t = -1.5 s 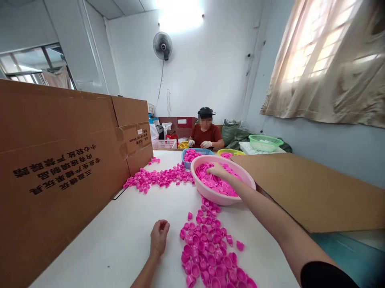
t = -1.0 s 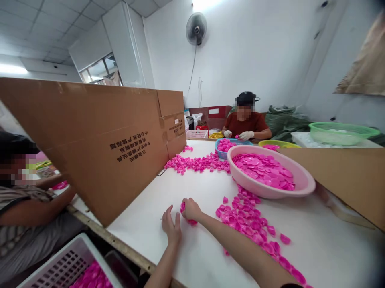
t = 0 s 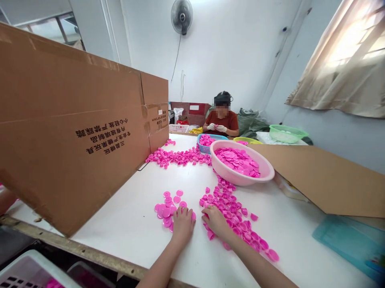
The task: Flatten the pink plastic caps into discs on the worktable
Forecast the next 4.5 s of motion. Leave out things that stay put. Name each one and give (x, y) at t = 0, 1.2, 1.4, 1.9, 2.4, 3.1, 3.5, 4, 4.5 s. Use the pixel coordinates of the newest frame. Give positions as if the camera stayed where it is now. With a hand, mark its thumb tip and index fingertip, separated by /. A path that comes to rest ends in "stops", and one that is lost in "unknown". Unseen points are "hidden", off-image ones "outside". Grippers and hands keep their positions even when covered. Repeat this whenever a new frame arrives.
pink plastic cap: (204, 214) (191, 221) (190, 222) (192, 223) hidden hidden hidden hidden hidden
pink plastic disc: hidden hidden hidden hidden hidden hidden (170, 220) (189, 209) (189, 212)
left hand: (192, 218)/(193, 211) (192, 224)/(190, 217) (192, 219)/(189, 215) (187, 205)/(188, 200) (190, 203)/(190, 210) (163, 224)/(163, 218) (169, 222)/(169, 217) (188, 205)/(187, 205) (190, 209)/(188, 209)
right hand: (205, 215)/(202, 213) (191, 218)/(189, 219) (191, 221)/(190, 219) (193, 222)/(195, 220) (190, 223)/(190, 225) (202, 201)/(195, 201) (191, 216)/(187, 215) (195, 214)/(194, 210) (192, 212)/(191, 211)

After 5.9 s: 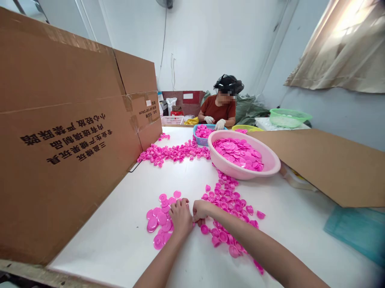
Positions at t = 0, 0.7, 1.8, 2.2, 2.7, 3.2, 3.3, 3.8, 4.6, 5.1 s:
pink plastic cap: hidden hidden (194, 218) (191, 215) (191, 214) (191, 215) (190, 213) (155, 242) hidden hidden
left hand: (187, 205)/(188, 203) outside (186, 206)/(186, 207) (187, 208)/(187, 211) (186, 196)/(185, 192) (185, 196)/(185, 194) (185, 194)/(185, 197) (152, 229)/(158, 242) (165, 223)/(167, 216) (177, 216)/(180, 214)
right hand: (196, 222)/(197, 224) (205, 197)/(201, 199) (189, 205)/(185, 204) (188, 208)/(188, 209) (188, 210)/(189, 209) (189, 211)/(192, 214) (188, 210)/(191, 212) (147, 252)/(148, 246) (203, 210)/(199, 208) (195, 219)/(191, 212)

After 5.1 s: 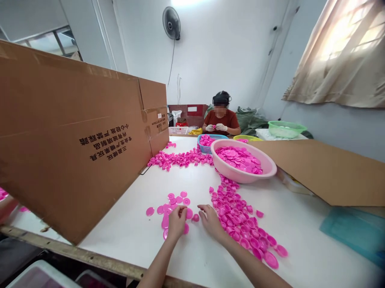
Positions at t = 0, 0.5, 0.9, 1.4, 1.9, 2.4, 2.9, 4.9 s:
pink plastic disc: (150, 211) (150, 211) (150, 211) (150, 211) (150, 211) (149, 214) (176, 205) hidden
left hand: (185, 207)/(188, 208) (194, 208)/(194, 211) (191, 203)/(194, 198) (194, 197)/(195, 203) (90, 251)/(86, 250) (149, 211)/(149, 210) (178, 202)/(179, 203) (86, 250)/(81, 243)
right hand: (201, 212)/(197, 207) (198, 216)/(197, 216) (198, 217)/(202, 218) (196, 216)/(200, 217) (215, 191)/(210, 186) (197, 209)/(191, 203) (202, 206)/(197, 204) (210, 198)/(207, 200)

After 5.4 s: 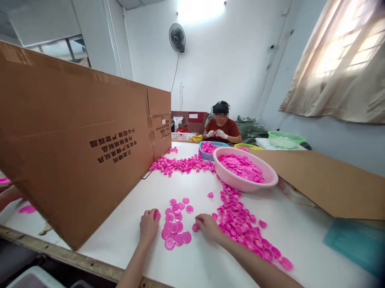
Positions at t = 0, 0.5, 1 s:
pink plastic disc: (157, 215) (195, 224) hidden
left hand: (158, 214)/(158, 212) (195, 221)/(195, 223) (192, 211)/(193, 211)
right hand: (199, 220)/(195, 219) (198, 223)/(196, 226) (199, 229)/(198, 225)

